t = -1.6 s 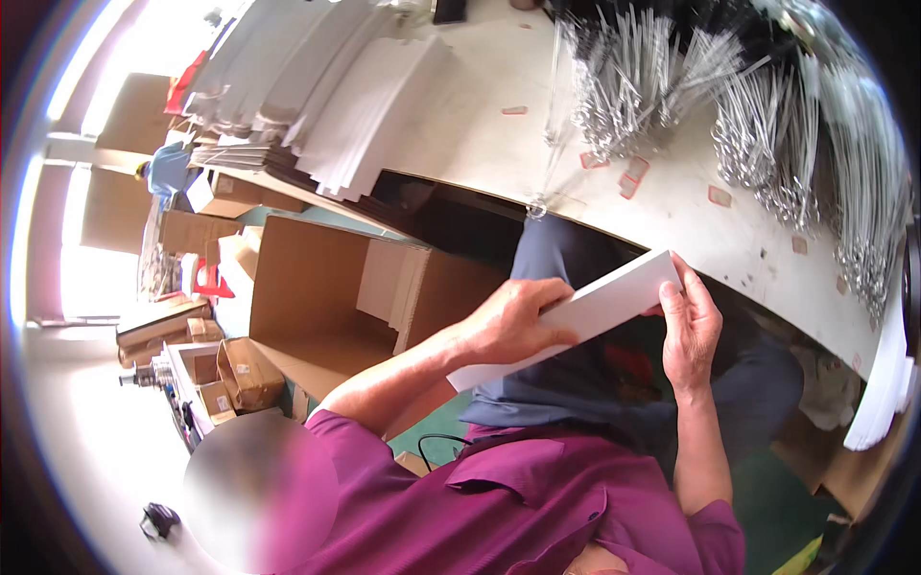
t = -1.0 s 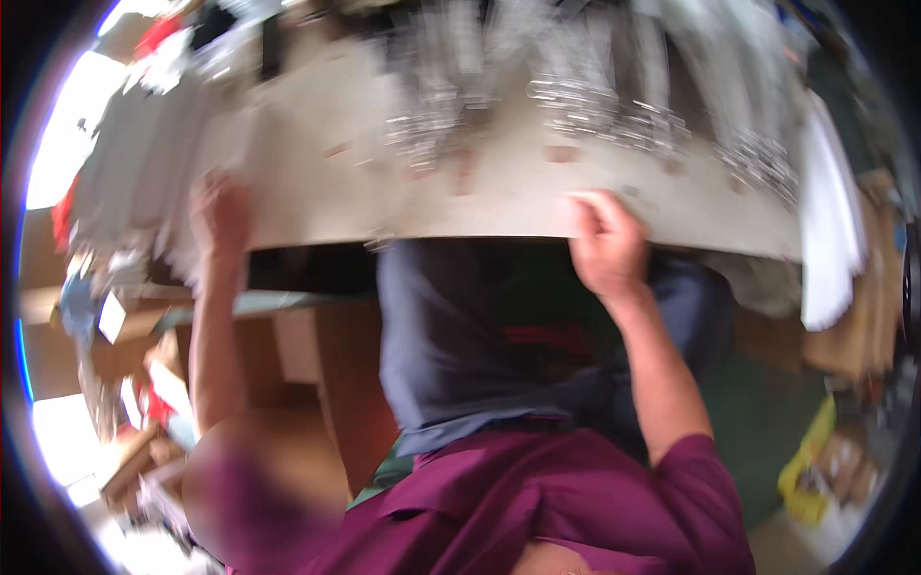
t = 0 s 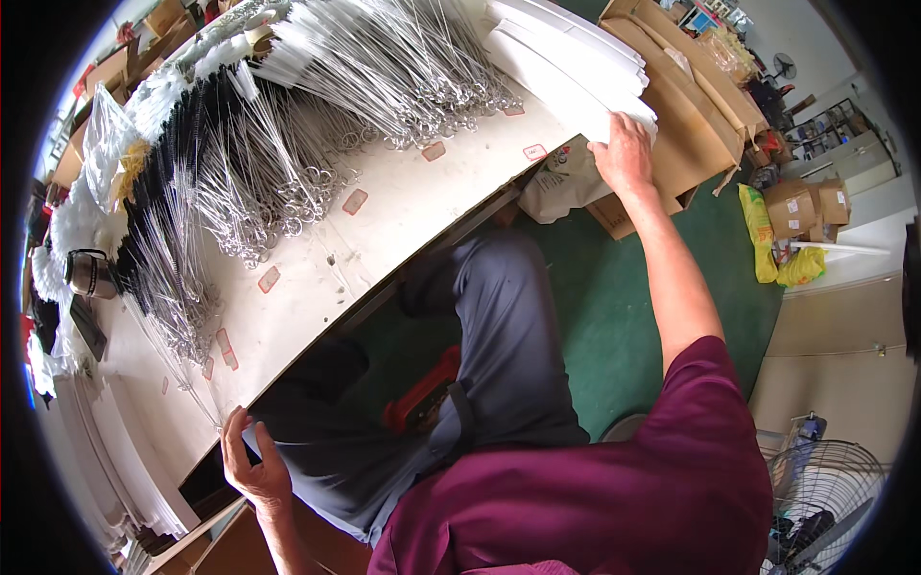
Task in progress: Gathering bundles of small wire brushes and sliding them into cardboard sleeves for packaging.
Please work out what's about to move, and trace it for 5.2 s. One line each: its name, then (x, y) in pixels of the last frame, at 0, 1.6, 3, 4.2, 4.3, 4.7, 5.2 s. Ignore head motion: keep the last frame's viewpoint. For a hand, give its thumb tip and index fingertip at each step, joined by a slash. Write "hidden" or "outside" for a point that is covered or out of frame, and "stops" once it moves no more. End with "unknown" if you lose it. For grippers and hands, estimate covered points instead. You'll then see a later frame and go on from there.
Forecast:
long white cardboard sleeve: (568, 79) (300, 417) (296, 432) (280, 336) (276, 321) (280, 319) (292, 328)
left hand: (252, 429)/(239, 411) (351, 402)/(311, 354) (343, 403)/(314, 368) (300, 349)/(264, 312) (299, 331)/(261, 295) (307, 324)/(267, 292) (304, 355)/(265, 323)
right hand: (595, 142)/(610, 114) (351, 345)/(345, 335) (367, 388)/(326, 348) (345, 297)/(305, 265) (346, 280)/(304, 252) (351, 276)/(312, 252) (359, 292)/(321, 254)

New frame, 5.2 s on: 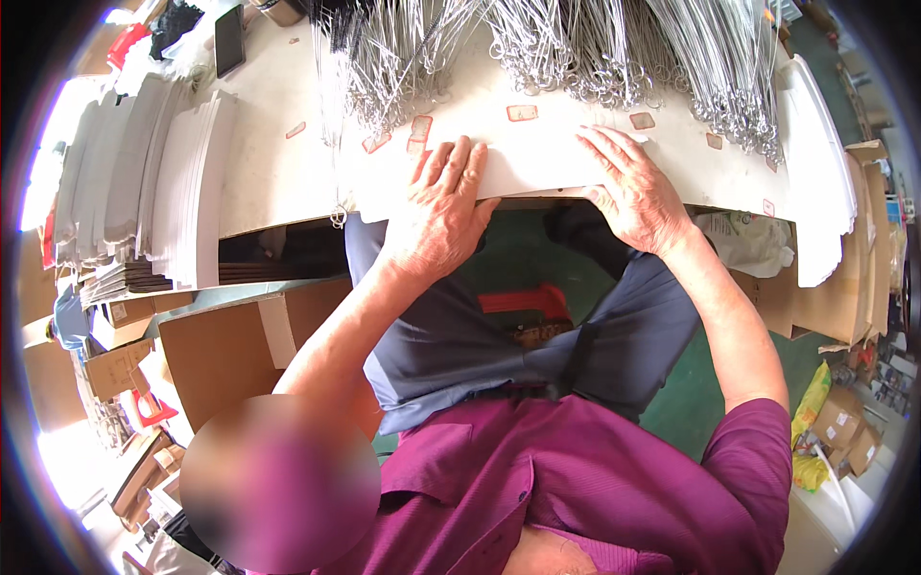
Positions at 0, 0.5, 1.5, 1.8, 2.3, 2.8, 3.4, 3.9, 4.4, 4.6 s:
long white cardboard sleeve: (501, 170) (503, 162) (460, 292) (465, 298) (463, 312) (456, 321) (450, 333) (446, 326) (457, 326) (459, 324)
left hand: (487, 201)/(479, 145) (448, 221)/(434, 155) (502, 282)/(487, 227) (498, 289)/(482, 226) (502, 306)/(487, 241) (493, 299)/(490, 253) (507, 302)/(486, 270) (504, 303)/(476, 253) (508, 307)/(488, 274) (505, 307)/(488, 276)
right hand: (585, 190)/(582, 134) (581, 195)/(602, 130) (563, 253)/(574, 217) (551, 255)/(568, 222) (539, 266)/(536, 255) (502, 288)/(509, 289) (499, 284)/(493, 264) (478, 277)/(490, 276) (495, 269)/(499, 275) (498, 268)/(501, 273)

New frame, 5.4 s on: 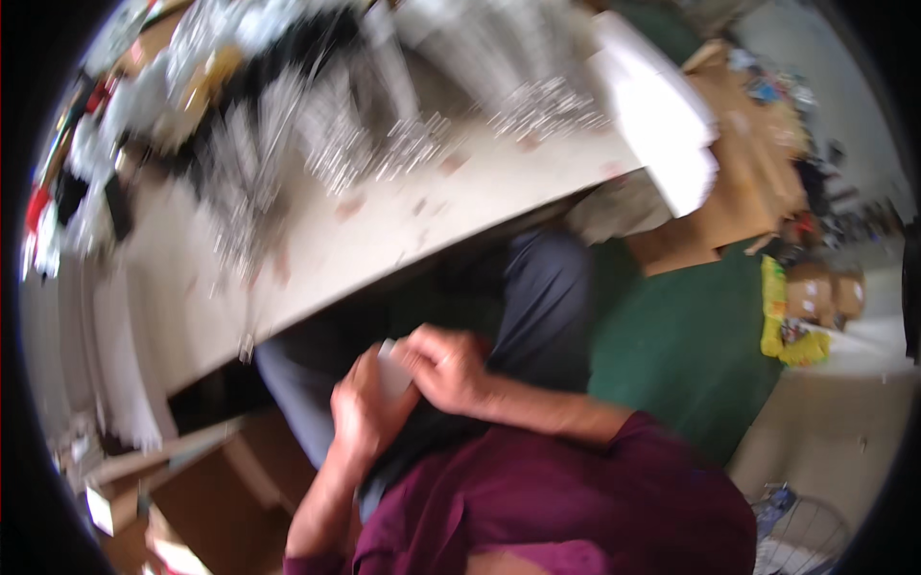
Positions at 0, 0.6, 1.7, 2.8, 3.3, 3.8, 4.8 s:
long white cardboard sleeve: (383, 395) (390, 391) (374, 410) (352, 398) (267, 377) (178, 335) (172, 336)
left hand: (413, 379)/(384, 344) (411, 374)/(381, 347) (413, 385)/(376, 362) (381, 396)/(346, 356) (261, 348)/(243, 341) (171, 260)/(152, 281) (268, 341)/(277, 345)
right hand: (395, 351)/(406, 353) (403, 373)/(392, 336) (424, 325)/(407, 303) (392, 339)/(380, 290) (388, 300)/(381, 279) (390, 231)/(387, 224) (259, 292)/(255, 300)

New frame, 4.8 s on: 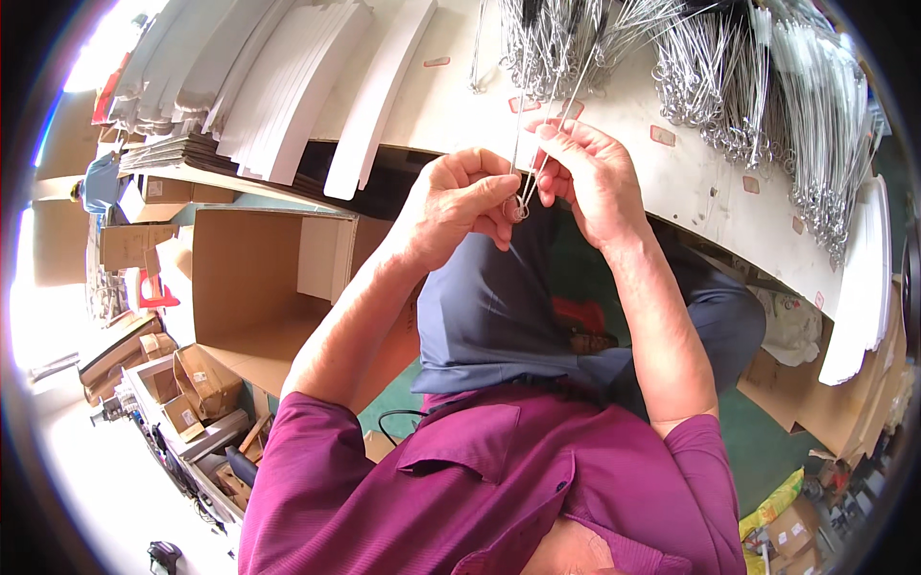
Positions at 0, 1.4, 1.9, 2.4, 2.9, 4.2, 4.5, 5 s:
bundle of black-bristled wire brushes: (547, 108) (540, 127) (582, 139) (606, 145) (685, 158) (851, 257) (839, 248) (842, 245)
left hand: (514, 174)/(512, 184) (515, 245)/(526, 229) (515, 245)/(526, 225) (507, 249)/(517, 234) (572, 268)/(579, 257) (758, 216)/(750, 209) (819, 189)/(819, 176) (814, 181)/(813, 176)
right hand: (545, 126)/(523, 128) (528, 196)/(521, 189) (544, 184)/(547, 194) (565, 179)/(548, 180) (658, 174)/(642, 169) (843, 253)/(820, 250) (832, 245)/(815, 240) (832, 247)/(815, 242)

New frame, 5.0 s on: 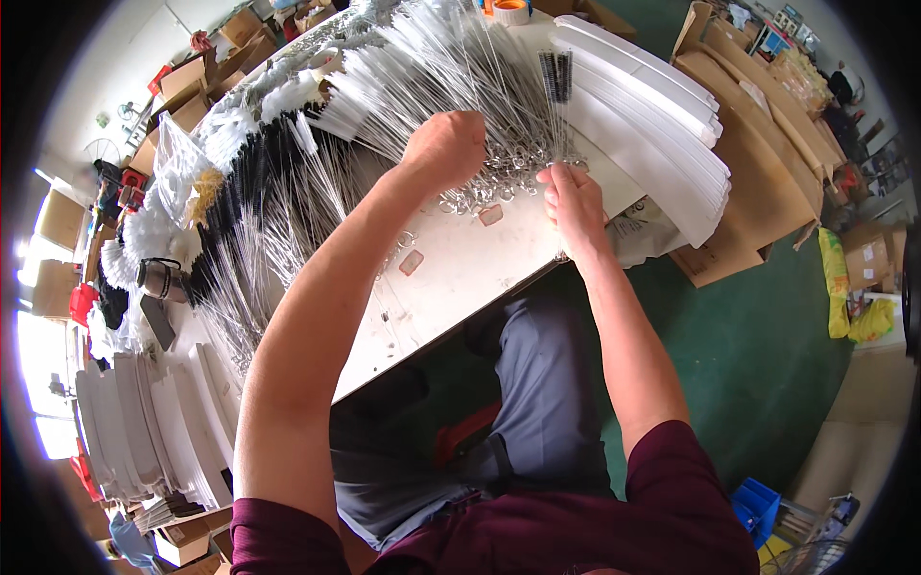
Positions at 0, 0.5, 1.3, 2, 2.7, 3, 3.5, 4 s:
bundle of black-bristled wire brushes: (558, 144) (595, 143) (580, 132) (626, 86) (714, 42) (703, 29) (713, 129) (520, 221)
bundle of white-bristled wire brushes: hidden hidden (519, 113) (529, 79) (578, 73) (587, 86) (464, 331) (334, 358)
left hand: (473, 152)/(473, 146) (450, 163)/(447, 155) (469, 157)/(467, 146) (538, 147)/(508, 110) (496, 115)/(486, 99) (509, 63)/(518, 57) (481, 55)/(509, 48) (193, 217)/(251, 213)
right hand: (555, 160)/(541, 178) (582, 150)/(566, 166) (575, 162)/(581, 165) (604, 113)/(610, 127) (666, 13)/(662, 40) outside/(634, 17) outside/(554, 57) (517, 214)/(490, 248)

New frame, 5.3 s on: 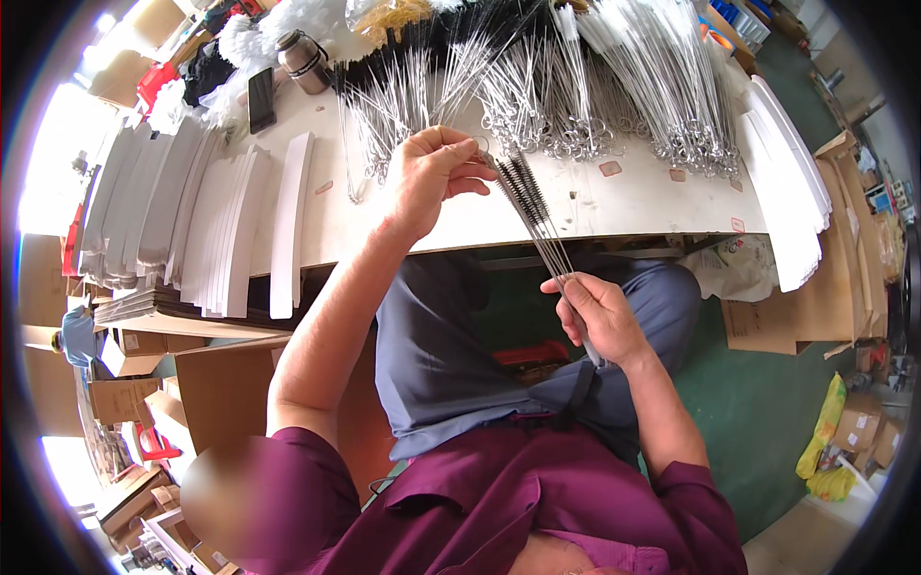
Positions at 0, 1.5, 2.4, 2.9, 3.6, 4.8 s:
long white cardboard sleeve: (288, 223) (293, 217) (298, 222) (319, 238) (401, 297) (416, 361)
bundle of black-bristled wire brushes: (558, 262) (526, 268) (474, 324) (476, 308) hidden (504, 311)
bundle of white-bristled wire brushes: (544, 244) (513, 255) (454, 315) (465, 303) hidden (507, 315)
left hand: (467, 138)/(475, 144) (329, 262)/(282, 245) (347, 233)/(352, 219) (375, 239)/(392, 234) (472, 373)/(459, 329) (468, 348)/(452, 321)
right hand: (568, 279)/(545, 293) (534, 282)/(522, 275) (499, 341)/(480, 323) (507, 327)/(491, 315) (504, 332)/(503, 296) (514, 277)/(498, 272)

